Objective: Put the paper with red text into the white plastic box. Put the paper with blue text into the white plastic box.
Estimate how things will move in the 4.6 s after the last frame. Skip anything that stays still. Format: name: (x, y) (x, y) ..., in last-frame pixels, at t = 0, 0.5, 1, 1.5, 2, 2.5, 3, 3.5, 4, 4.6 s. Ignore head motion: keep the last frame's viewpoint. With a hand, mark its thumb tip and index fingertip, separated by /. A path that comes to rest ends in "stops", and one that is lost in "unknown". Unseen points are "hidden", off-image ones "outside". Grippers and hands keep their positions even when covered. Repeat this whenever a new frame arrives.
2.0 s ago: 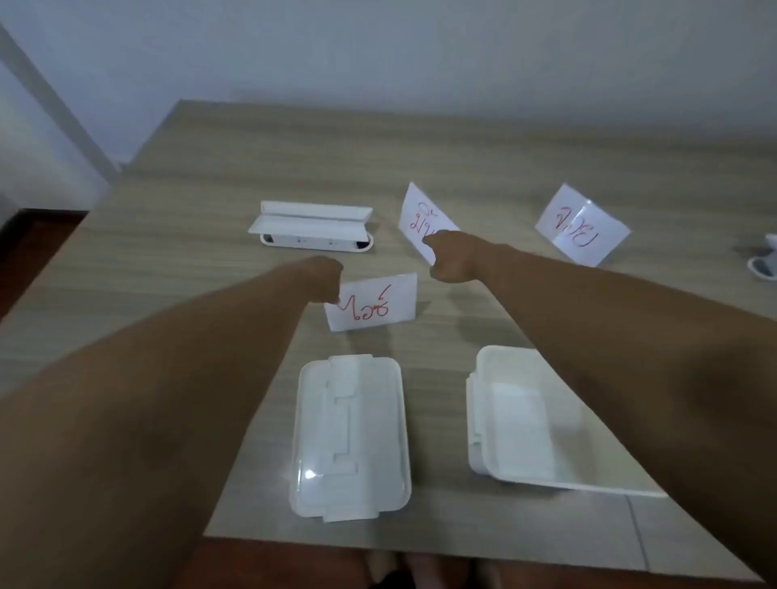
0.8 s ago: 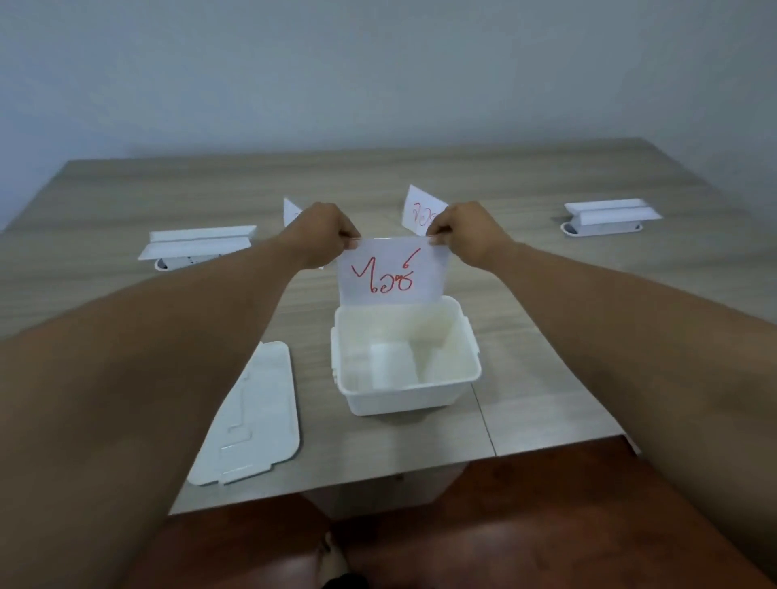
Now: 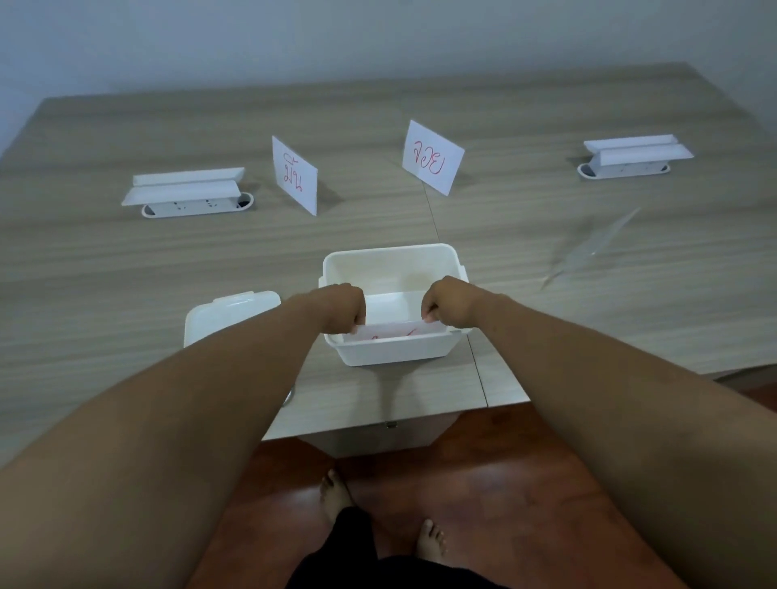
white name card with blue text: (591, 248) (591, 248) (591, 248) (606, 230) (526, 194) (397, 271) (395, 329) stops
left hand: (349, 328)/(358, 328) (376, 226)/(374, 238) (491, 195)/(479, 208) (538, 222)/(522, 227) (526, 161)/(532, 115) (372, 243)/(369, 240) (363, 326)/(368, 324) (351, 261)/(349, 266) (287, 172)/(279, 185) (251, 166)/(244, 179)
right hand: (435, 318)/(430, 319) (469, 226)/(472, 241) (618, 226)/(617, 236) (604, 244)/(605, 244) (561, 200)/(553, 194) (430, 257)/(423, 250) (431, 321)/(421, 326) (427, 260)/(421, 269) (373, 178)/(368, 186) (309, 166)/(319, 164)

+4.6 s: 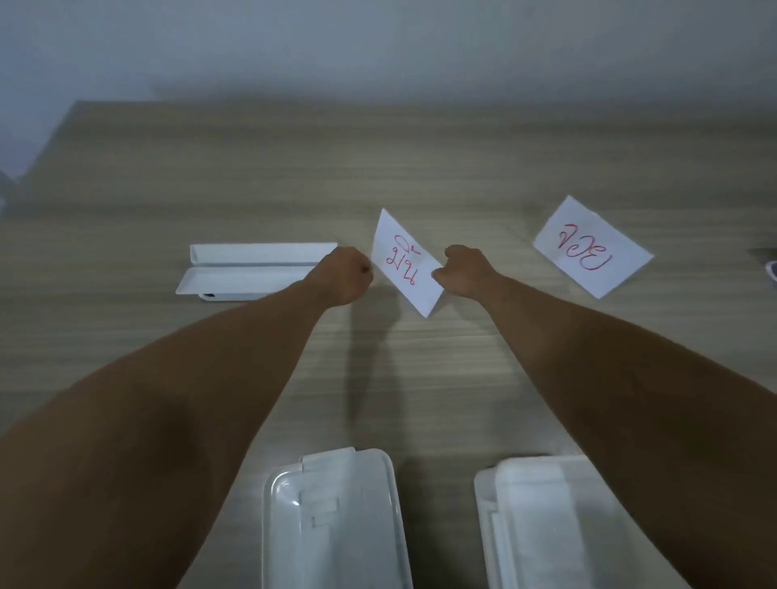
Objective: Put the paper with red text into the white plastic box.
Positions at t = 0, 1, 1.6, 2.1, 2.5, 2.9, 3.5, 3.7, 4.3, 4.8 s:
white name card with red text มิ้น: (407, 262) (585, 372) (670, 579) outside outside stops
white name card with red text จอย: (591, 247) (591, 247) (591, 247) (591, 247) (591, 247) (591, 247) (598, 247) (601, 235) (676, 342) (661, 587)
left hand: (363, 270)/(353, 290) (539, 349)/(522, 340) (623, 560)/(593, 526) outside (654, 525)/(599, 503) (717, 310)/(665, 269) (593, 247)/(565, 234) (585, 229)/(559, 207) (684, 301)/(653, 295) (630, 583)/(607, 558)
right hand: (441, 272)/(448, 262) (664, 336)/(652, 325) (761, 547)/(728, 521) outside outside outside/(774, 331) (636, 252)/(620, 249) (642, 234)/(626, 235) (754, 319)/(728, 290) (736, 561)/(711, 533)

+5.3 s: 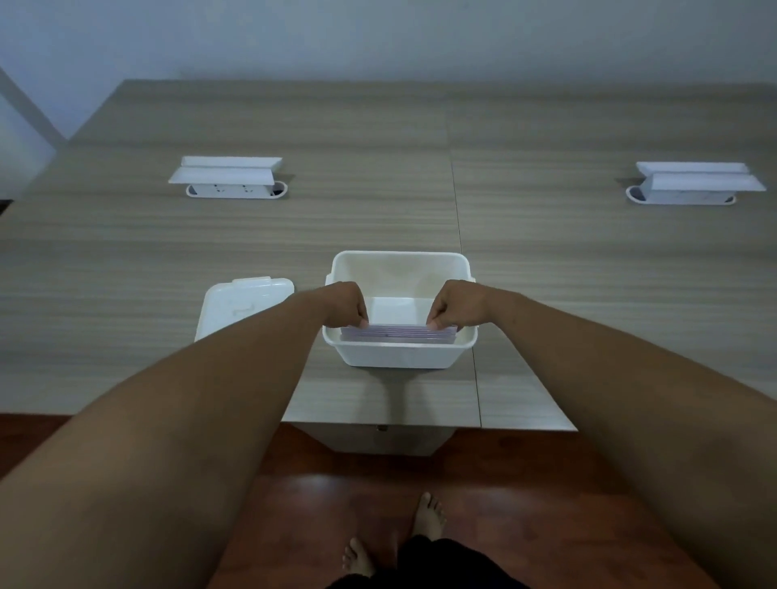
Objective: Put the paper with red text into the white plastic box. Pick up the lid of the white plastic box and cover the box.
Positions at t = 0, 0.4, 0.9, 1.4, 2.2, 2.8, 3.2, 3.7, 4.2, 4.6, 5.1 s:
white plastic box lid: (240, 308) (240, 308) (240, 308) (205, 332) (179, 196) (274, 100) (337, 109) (379, 278) (393, 298) (400, 298) (394, 271)
white plastic box: (399, 308) (399, 308) (399, 308) (399, 308) (399, 308) (399, 308) (399, 308) (399, 308) (399, 308) (398, 353) (388, 318)
left hand: (362, 327)/(362, 325) (341, 263)/(332, 279) (203, 264)/(195, 286) (186, 340)/(175, 355) (158, 193)/(168, 202) (269, 134)/(273, 126) (296, 123)/(298, 123) (320, 269)/(317, 294) (336, 285)/(327, 292) (342, 290)/(335, 301) (332, 267)/(321, 276)
right hand: (434, 328)/(432, 327) (405, 266)/(410, 273) (279, 253)/(279, 247) (278, 324)/(280, 324) (295, 207)/(298, 203) (390, 124)/(389, 113) (443, 124)/(453, 139) (459, 252)/(467, 273) (466, 288)/(466, 305) (465, 285)/(477, 300) (461, 266)/(464, 273)

